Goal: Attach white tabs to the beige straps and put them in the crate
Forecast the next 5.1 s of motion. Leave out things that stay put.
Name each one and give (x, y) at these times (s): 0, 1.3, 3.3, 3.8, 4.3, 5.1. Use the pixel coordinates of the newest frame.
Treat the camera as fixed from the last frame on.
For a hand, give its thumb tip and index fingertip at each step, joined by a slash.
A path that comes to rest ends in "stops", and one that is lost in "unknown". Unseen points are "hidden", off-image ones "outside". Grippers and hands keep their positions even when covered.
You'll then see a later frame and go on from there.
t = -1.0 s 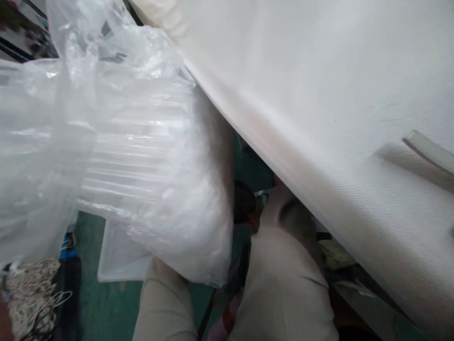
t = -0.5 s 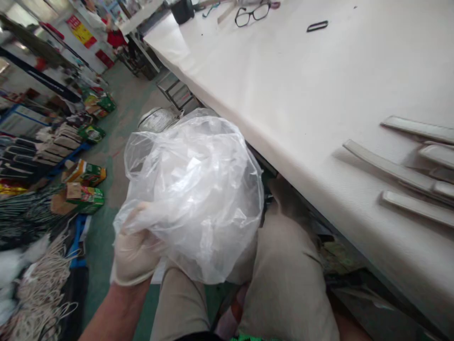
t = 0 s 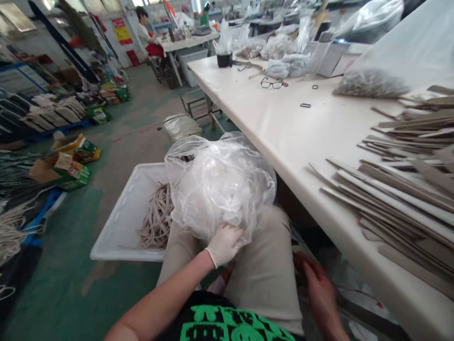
bunch of beige straps: hidden hidden (450, 229) (364, 243) (270, 259) (177, 259)
translucent white sleeve tab: hidden hidden hidden (143, 198) (152, 226) (140, 249)
left hand: (241, 244)/(245, 232) (225, 260)/(230, 240) unknown
right hand: (307, 255)/(303, 250) (234, 213)/(231, 214) (400, 213)/(410, 210) unknown

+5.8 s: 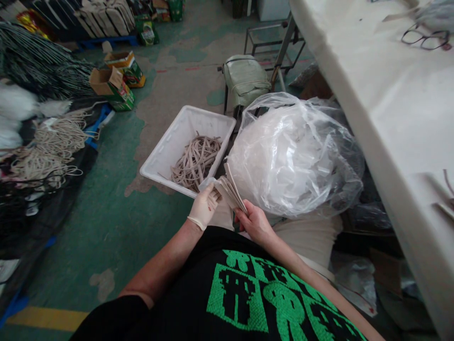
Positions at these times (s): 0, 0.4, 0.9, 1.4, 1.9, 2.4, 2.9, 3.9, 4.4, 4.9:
bunch of beige straps: (239, 205) (239, 202) (237, 203) (238, 204) (239, 202) (239, 201) (242, 206) (240, 202) (244, 204) (252, 231)
beige strap: hidden hidden hidden hidden hidden hidden (222, 195) (225, 194) (231, 198) (233, 209)
translucent white sleeve tab: (206, 184) (207, 182) (207, 183) (208, 184) (207, 183) (208, 184) (199, 177) (211, 186) (220, 189) hidden
left hand: (214, 182)/(217, 181) (214, 183)/(216, 182) (213, 181)/(215, 182) (214, 184)/(217, 182) (216, 185)/(214, 186) (218, 186)/(215, 187) (218, 188)/(219, 188) (232, 199)/(232, 194) (238, 204)/(239, 202) unknown
right hand: (236, 210)/(238, 218) (236, 207)/(238, 214) (235, 209)/(237, 217) (235, 210)/(238, 218) (237, 209)/(240, 215) (238, 208)/(242, 215) (237, 215)/(241, 223) (241, 212)/(245, 223) (242, 213)/(245, 223) (253, 237)/(243, 227)

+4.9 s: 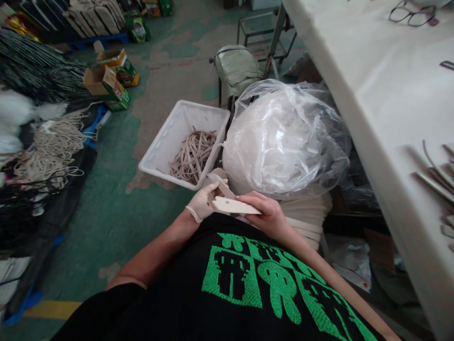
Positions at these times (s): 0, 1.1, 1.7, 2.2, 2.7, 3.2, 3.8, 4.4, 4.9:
bunch of beige straps: (243, 207) (290, 179) (292, 156) (306, 170) (263, 206) (259, 204) (279, 200) (255, 169) (259, 168)
beige strap: (224, 189) (222, 217) (244, 212) (252, 190) (193, 145) hidden hidden hidden hidden
translucent white sleeve tab: hidden (213, 184) (235, 217) (244, 193) (193, 145) hidden hidden hidden hidden
translucent white sleeve tab: hidden hidden hidden hidden hidden hidden (261, 152) (237, 194) (242, 196)
right hand: (243, 211)/(234, 204) (271, 189)/(261, 191) (270, 169)/(261, 166) (273, 182)/(268, 179) (252, 211)/(246, 208) (252, 212)/(244, 211) (268, 204)/(258, 202) (242, 181)/(242, 184) (247, 178)/(246, 182)

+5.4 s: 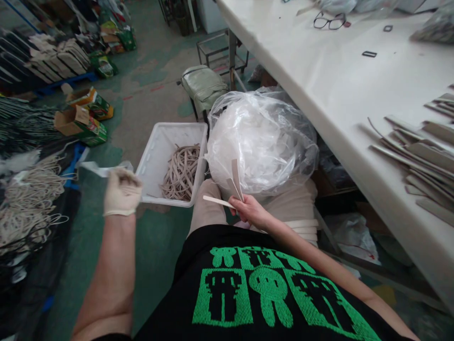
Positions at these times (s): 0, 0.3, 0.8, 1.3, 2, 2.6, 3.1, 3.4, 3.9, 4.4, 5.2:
bunch of beige straps: (237, 189) (239, 187) (237, 188) (223, 192) (215, 189) (230, 190) (221, 189) (235, 196) (266, 199) (235, 216) (264, 192)
beige strap: (220, 202) (217, 202) (219, 193) (215, 197) (203, 194) (217, 199) (213, 195) (226, 201) (233, 207) (216, 203) (216, 238)
translucent white sleeve tab: (105, 170) (194, 195) (199, 194) (195, 202) (182, 190) (189, 193) (197, 194) (198, 197) (199, 197) (198, 198) (198, 210)
left hand: (110, 172)/(121, 172) (189, 191)/(194, 188) (198, 192)/(204, 190) (206, 194)/(210, 191) (204, 193)/(208, 189) (205, 193)/(210, 190) (207, 191)/(212, 188) (219, 197)/(223, 197) (208, 197)/(215, 192) (223, 203)/(230, 202) (192, 179)/(195, 172)
right hand: (227, 198)/(232, 210) (225, 202)/(232, 206) (229, 197)/(232, 200) (222, 198)/(224, 199) (222, 198)/(213, 188) (225, 202)/(217, 191) (226, 199)/(218, 190) (237, 204)/(227, 195) (254, 221)/(244, 223) (236, 214)/(227, 213) (251, 206)/(244, 214)

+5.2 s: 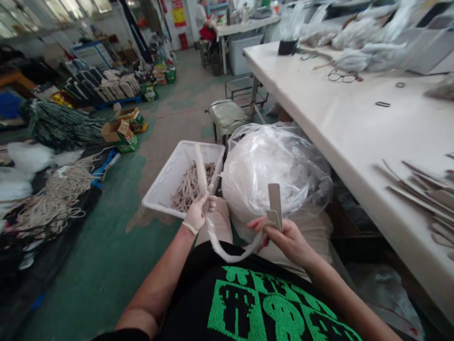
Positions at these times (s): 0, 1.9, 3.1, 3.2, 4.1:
bunch of beige straps: (275, 213) (225, 231) (285, 205) (273, 198) (223, 203)
beige strap: (223, 254) (179, 193) hidden hidden hidden
translucent white sleeve tab: (210, 223) (178, 182) hidden hidden hidden
translucent white sleeve tab: hidden hidden (249, 204) (243, 202) (211, 206)
left hand: (207, 193)/(210, 187) (178, 141)/(170, 137) (239, 206)/(238, 203) (237, 208)/(240, 207) (206, 208)/(200, 212)
right hand: (262, 225)/(254, 232) (214, 234)/(206, 227) (271, 205)/(260, 204) (254, 207)/(246, 198) (214, 209)/(204, 219)

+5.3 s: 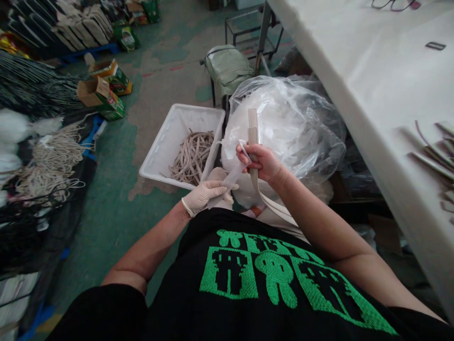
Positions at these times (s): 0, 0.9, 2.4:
bunch of beige straps: (253, 156) (231, 187) (245, 175)
translucent white sleeve tab: (231, 177) (164, 167) (219, 182)
left hand: (228, 190)/(235, 188) (126, 148)/(133, 142) (216, 179)/(222, 176)
right hand: (238, 145)/(237, 151) (223, 175)/(218, 188) (233, 183)/(233, 176)

